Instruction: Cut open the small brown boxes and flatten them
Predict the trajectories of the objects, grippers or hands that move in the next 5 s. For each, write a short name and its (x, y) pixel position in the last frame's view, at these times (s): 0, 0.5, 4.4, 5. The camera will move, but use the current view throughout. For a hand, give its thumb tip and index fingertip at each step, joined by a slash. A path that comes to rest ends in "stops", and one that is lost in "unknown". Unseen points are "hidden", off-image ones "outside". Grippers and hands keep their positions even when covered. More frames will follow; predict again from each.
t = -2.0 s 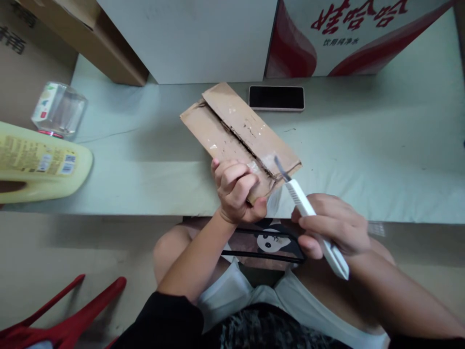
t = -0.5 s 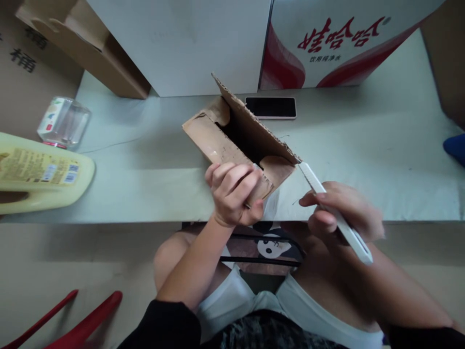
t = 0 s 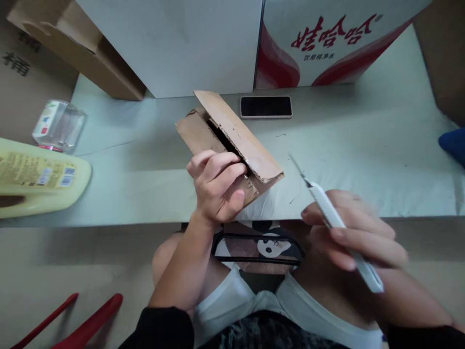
white utility knife: (306, 171) (301, 160) (293, 164) (293, 164)
small brown cardboard box: hidden (190, 130) outside outside
left hand: (246, 193)/(250, 174) (140, 158)/(167, 151) (173, 134)/(180, 122) (101, 161)/(115, 147)

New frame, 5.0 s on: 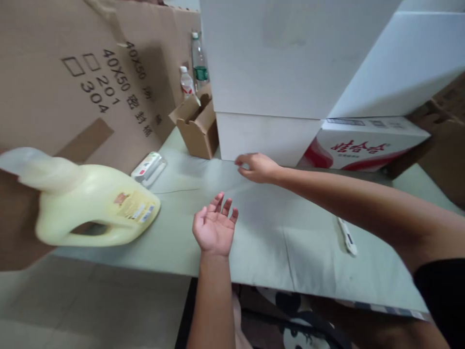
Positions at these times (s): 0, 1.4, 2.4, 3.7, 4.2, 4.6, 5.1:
white utility knife: (347, 236) (347, 236) (347, 236) (349, 220) (346, 211) (421, 240) (383, 271)
small brown cardboard box: (198, 126) (289, 216) (276, 195) (282, 215) (301, 209) stops
left hand: (206, 204)/(217, 194) (250, 202)/(254, 196) (242, 195)/(239, 191) (276, 206)/(272, 192) (329, 258)/(332, 233) (332, 259)/(331, 238) (336, 261)/(328, 240)
right hand: (241, 167)/(235, 163) (343, 229)/(353, 207) (339, 239)/(312, 213) (341, 224)/(339, 213) (350, 227)/(341, 218) (425, 245)/(392, 221) (370, 263)/(364, 260)

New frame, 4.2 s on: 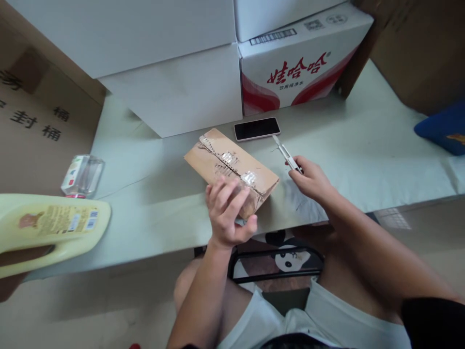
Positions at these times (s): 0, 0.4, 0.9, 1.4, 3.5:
white utility knife: (288, 157) (322, 170) (289, 210) (291, 208) hidden
small brown cardboard box: (231, 173) (233, 172) (232, 172) (232, 171) (252, 163)
left hand: (250, 213)/(248, 190) (256, 212)/(252, 194) (257, 213)/(249, 197) (257, 213)/(249, 196) (203, 184)/(207, 179)
right hand: (291, 172)/(285, 165) (317, 176)/(300, 159) (275, 208)/(268, 207) (275, 202)/(267, 207) (272, 201)/(278, 199)

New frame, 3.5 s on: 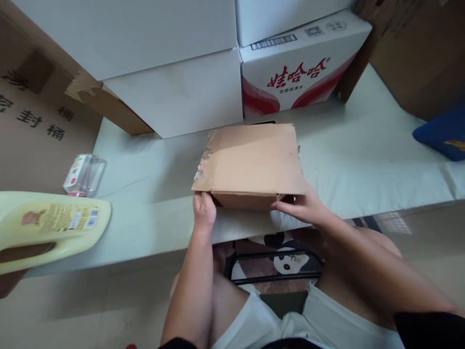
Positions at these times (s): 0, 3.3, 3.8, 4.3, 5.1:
small brown cardboard box: (251, 165) (416, 15) (387, 28) (379, 42) (379, 42)
small brown cardboard box: (113, 107) (113, 107) (113, 107) (113, 107) (96, 101)
left hand: (203, 184)/(207, 179) (215, 169)/(218, 172) (219, 166)/(223, 169) (216, 170)/(226, 168) (143, 189)/(155, 187)
right hand: (270, 203)/(276, 201) (385, 55)/(386, 65) (338, 82)/(359, 75) (336, 107)/(335, 107) (110, 119)/(112, 120)

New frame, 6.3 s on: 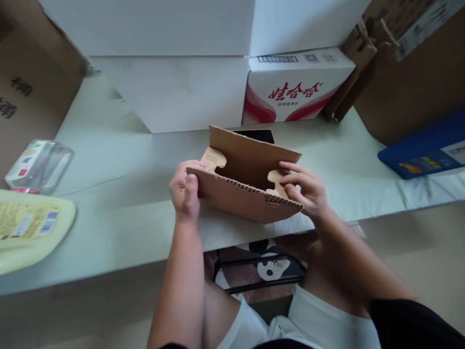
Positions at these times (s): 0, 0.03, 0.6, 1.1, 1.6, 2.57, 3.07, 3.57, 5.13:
white utility knife: (295, 167) (295, 167) (295, 167) (295, 167) (295, 167) (289, 173) (332, 193) (309, 206) hidden
small brown cardboard box: (243, 179) (245, 178) (256, 180) (212, 150) (257, 162) (252, 163) (254, 166) stops
left hand: (190, 175)/(204, 173) (194, 174)/(203, 171) (212, 170)/(222, 163) (188, 170)/(191, 171) (244, 193)/(239, 203) (258, 201)/(266, 186) (269, 205)/(269, 194) (269, 205)/(266, 200) (266, 207)/(261, 195)
right hand: (285, 185)/(281, 187) (286, 185)/(283, 184) (299, 188)/(284, 182) (260, 202)/(251, 171) (292, 185)/(297, 154) (283, 186)/(281, 177) (331, 216)/(331, 215) (309, 222)/(306, 218) unknown

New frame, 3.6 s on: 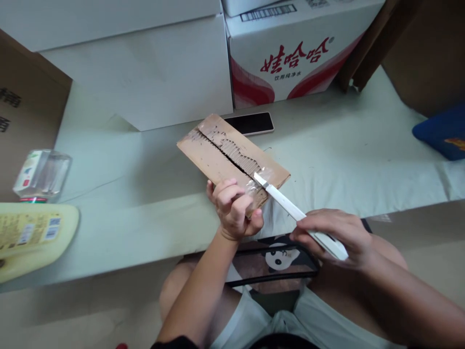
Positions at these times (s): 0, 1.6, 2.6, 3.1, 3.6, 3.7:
white utility knife: (299, 216) hidden (294, 166) stops
small brown cardboard box: (232, 163) (231, 164) (199, 158) (200, 161) (203, 164) (202, 165)
left hand: (256, 209)/(253, 203) (251, 212)/(246, 198) (206, 202)/(193, 190) (207, 209)/(198, 199) (192, 208)/(188, 193) (199, 212)/(195, 199)

